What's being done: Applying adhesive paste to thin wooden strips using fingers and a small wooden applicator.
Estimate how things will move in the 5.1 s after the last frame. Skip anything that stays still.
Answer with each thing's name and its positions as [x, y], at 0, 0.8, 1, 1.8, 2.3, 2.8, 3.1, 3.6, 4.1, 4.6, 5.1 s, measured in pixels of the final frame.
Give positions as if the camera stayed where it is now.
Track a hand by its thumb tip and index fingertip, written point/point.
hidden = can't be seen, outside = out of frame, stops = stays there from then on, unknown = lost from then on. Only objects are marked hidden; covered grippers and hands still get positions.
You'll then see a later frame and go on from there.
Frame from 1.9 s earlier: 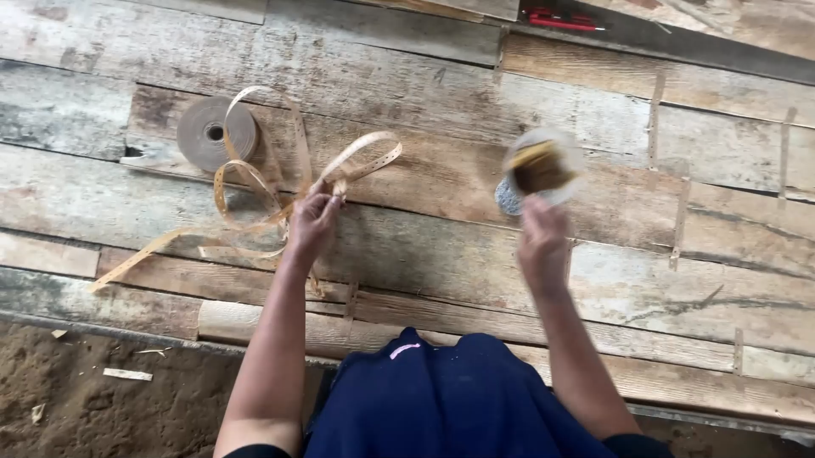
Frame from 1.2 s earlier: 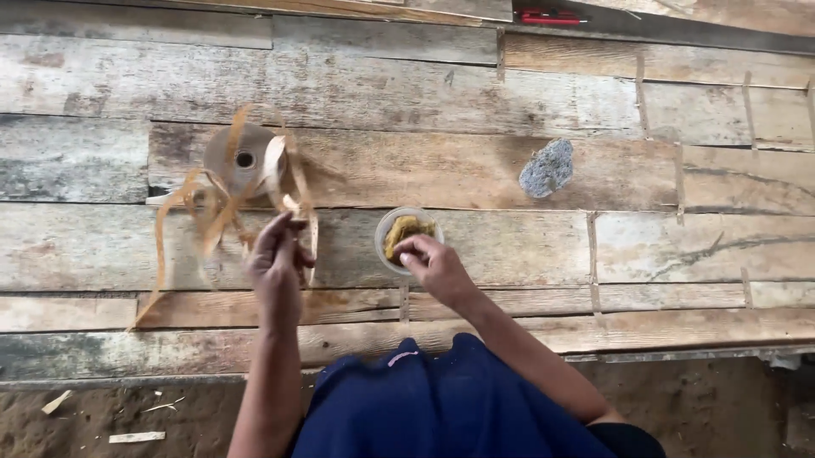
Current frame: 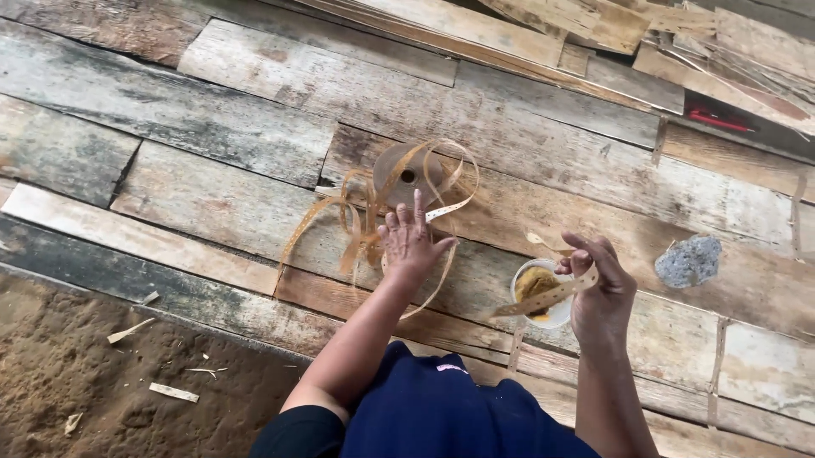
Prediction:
tangle of perforated paper tape: [369, 219] [321, 174] [322, 167] [323, 154] [332, 175] stops
short strip of brown paper tape: [550, 296] [547, 269] [545, 276] [558, 278] [581, 277] [575, 259] [548, 275] [548, 286] [569, 293] [562, 287] [646, 221]
left hand: [455, 243]/[416, 190] [277, 152]/[230, 118] [281, 155]/[285, 149] [322, 171]/[317, 176] [568, 286]/[570, 287] [557, 276]/[551, 290] [551, 282]/[543, 297] [573, 280]/[574, 299] [578, 296]/[579, 286] [561, 271]/[541, 214] [549, 282]/[532, 217]
right hand: [579, 247]/[569, 232] [560, 239]/[559, 224] [553, 245]/[550, 233] [570, 248]/[566, 237] [580, 261]/[600, 237] [613, 268]/[604, 240] [557, 306]/[549, 266] [555, 310]/[541, 271] [579, 262]/[576, 265] [560, 260]/[566, 258] [650, 209]/[655, 217]

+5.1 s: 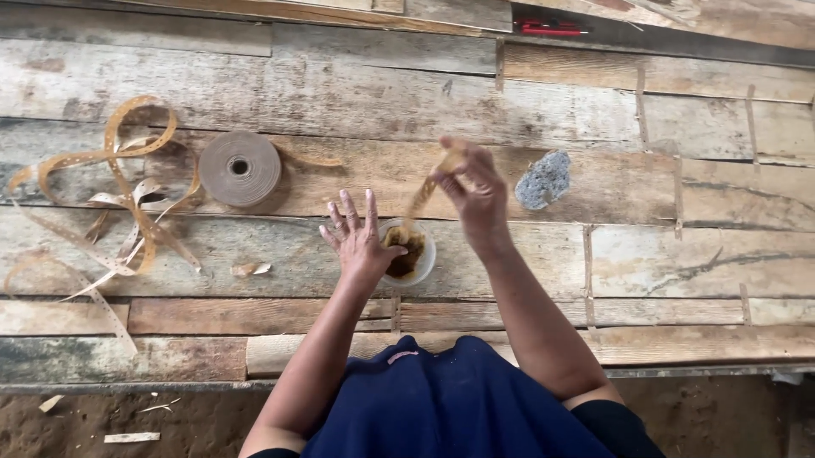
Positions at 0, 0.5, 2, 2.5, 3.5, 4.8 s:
short strip of brown paper tape: [430, 184] [479, 229] [500, 185] [486, 202] [492, 208] [508, 199]
left hand: [401, 253]/[367, 190] [455, 224]/[458, 210] [451, 180]/[454, 148] [451, 180]/[456, 132] [461, 178]/[481, 150] [470, 187]/[479, 166]
right hand: [431, 170]/[438, 178] [484, 256]/[478, 225] [497, 135]/[490, 143] [478, 146]/[474, 156] [481, 160]/[480, 170] [508, 146]/[506, 156]

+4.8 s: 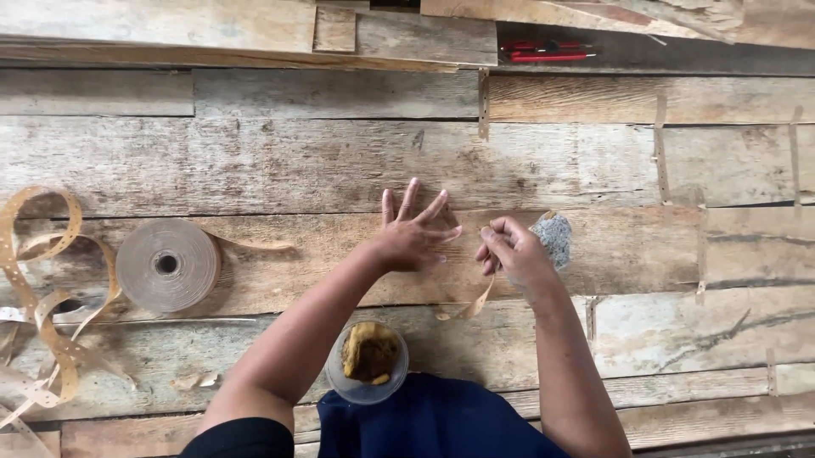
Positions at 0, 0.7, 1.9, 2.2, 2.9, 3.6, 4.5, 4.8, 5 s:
clear plastic cup with yellow-brown contents: [367, 360] [367, 360] [367, 360] [365, 360] [470, 357] stops
short strip of brown paper tape: [484, 290] [529, 354] [372, 366] [360, 363] [340, 409] [381, 338] [393, 345] [397, 352] [401, 361]
left hand: [445, 262]/[456, 233] [530, 342]/[530, 339] [350, 348]/[346, 350] [335, 347]/[338, 351] [322, 412]/[330, 405] [336, 345]/[340, 311] [372, 337]/[389, 306] [374, 340]/[394, 316] [373, 338]/[395, 315]
right hand: [485, 229]/[483, 236] [525, 357]/[523, 355] [376, 371]/[393, 323] [373, 368]/[381, 311] [346, 437]/[346, 395] [380, 333]/[375, 339] [390, 327]/[388, 344] [393, 329]/[394, 340] [394, 330]/[400, 336]

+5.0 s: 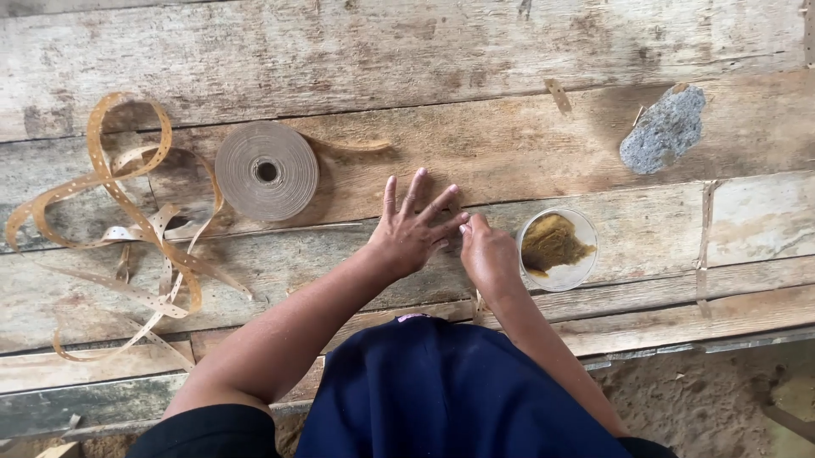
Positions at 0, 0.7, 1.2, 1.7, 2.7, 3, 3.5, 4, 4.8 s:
clear plastic cup with yellow-brown contents: [556, 249] [556, 249] [556, 249] [556, 249] [502, 250] [420, 263] [321, 311] stops
short strip of brown paper tape: [474, 261] [460, 239] [492, 305] [502, 307] [378, 355] [343, 395] [263, 377] [272, 349] [310, 340]
left hand: [443, 240]/[464, 216] [447, 258]/[462, 230] [516, 167]/[522, 120] [505, 292]/[517, 228] [371, 355]/[372, 331] [341, 397]/[342, 385] [260, 399]/[261, 390] [239, 365]/[235, 341] [296, 395]/[279, 380]
right hand: [465, 230]/[471, 237] [461, 249]/[467, 246] [488, 281]/[480, 273] [509, 301]/[503, 280] [530, 276]/[535, 246] [462, 276]/[465, 247] [265, 381]/[260, 344] [280, 366]/[286, 367] [322, 365]/[325, 352]

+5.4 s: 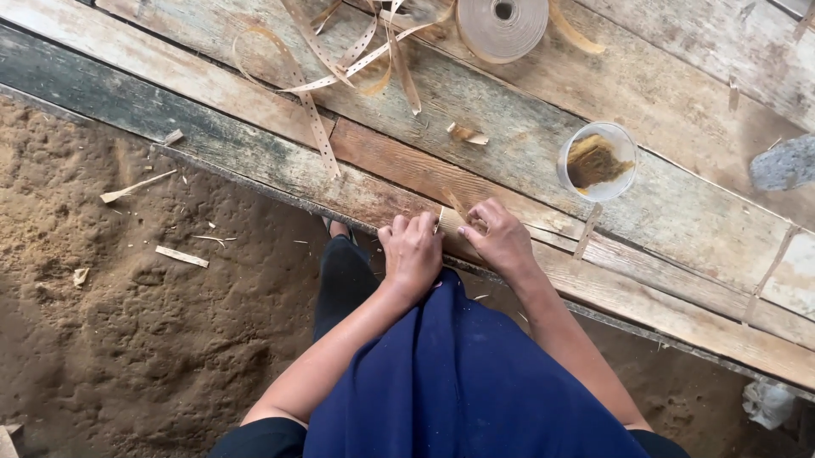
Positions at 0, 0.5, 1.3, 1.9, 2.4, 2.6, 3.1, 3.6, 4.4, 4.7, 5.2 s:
short strip of brown paper tape: [458, 207] [456, 207] [436, 217] [452, 204] [458, 199] [458, 199] [454, 195] [422, 202] [442, 213] stops
left hand: [445, 237]/[434, 223] [461, 268]/[454, 233] [445, 268]/[446, 231] [442, 248]/[439, 223] [447, 240]/[439, 225] [455, 253]/[458, 233] [456, 264]/[461, 235] [453, 264]/[459, 229] [445, 262]/[462, 230] [446, 265]/[460, 225] [441, 272]/[459, 228]
right hand: [464, 232]/[474, 223] [458, 233]/[470, 223] [449, 228]/[456, 228] [463, 231]/[467, 219] [462, 238]/[472, 216] [463, 236]/[473, 215] [457, 219]/[466, 211] [435, 218]/[440, 220] [453, 220]/[459, 221] [453, 217]/[459, 217] [457, 214]/[463, 219]

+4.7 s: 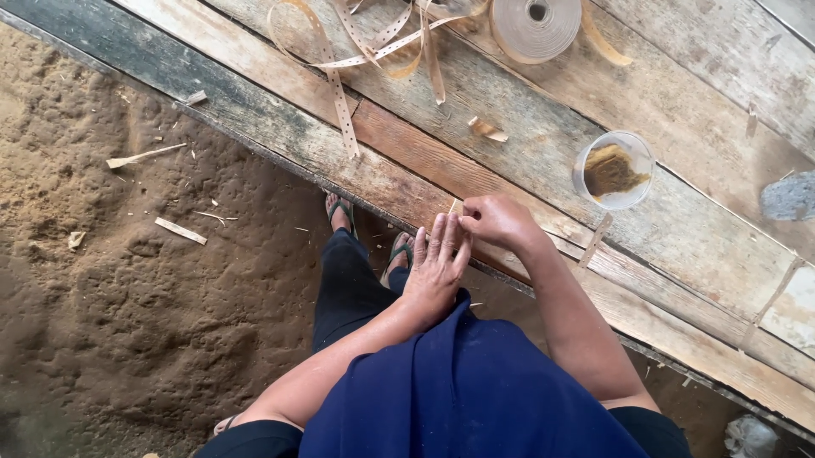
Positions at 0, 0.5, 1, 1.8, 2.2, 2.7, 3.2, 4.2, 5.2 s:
short strip of brown paper tape: [456, 220] [457, 218] [476, 211] [476, 208] [475, 211] [477, 215] [480, 226] [480, 233] [444, 236]
left hand: [450, 272]/[468, 234] [443, 279]/[467, 236] [444, 272]/[463, 239] [452, 279]/[461, 241] [444, 273]/[451, 240] [433, 255]/[448, 234] [449, 256]/[454, 242] [488, 254]/[484, 204] [435, 239]/[441, 202]
right hand: [463, 225]/[467, 225] [467, 223]/[472, 228] [473, 210]/[481, 209] [455, 226]/[479, 215] [451, 229]/[478, 218] [463, 232]/[479, 221] [488, 239]/[484, 222] [497, 257]/[480, 232] [458, 235]/[457, 242]

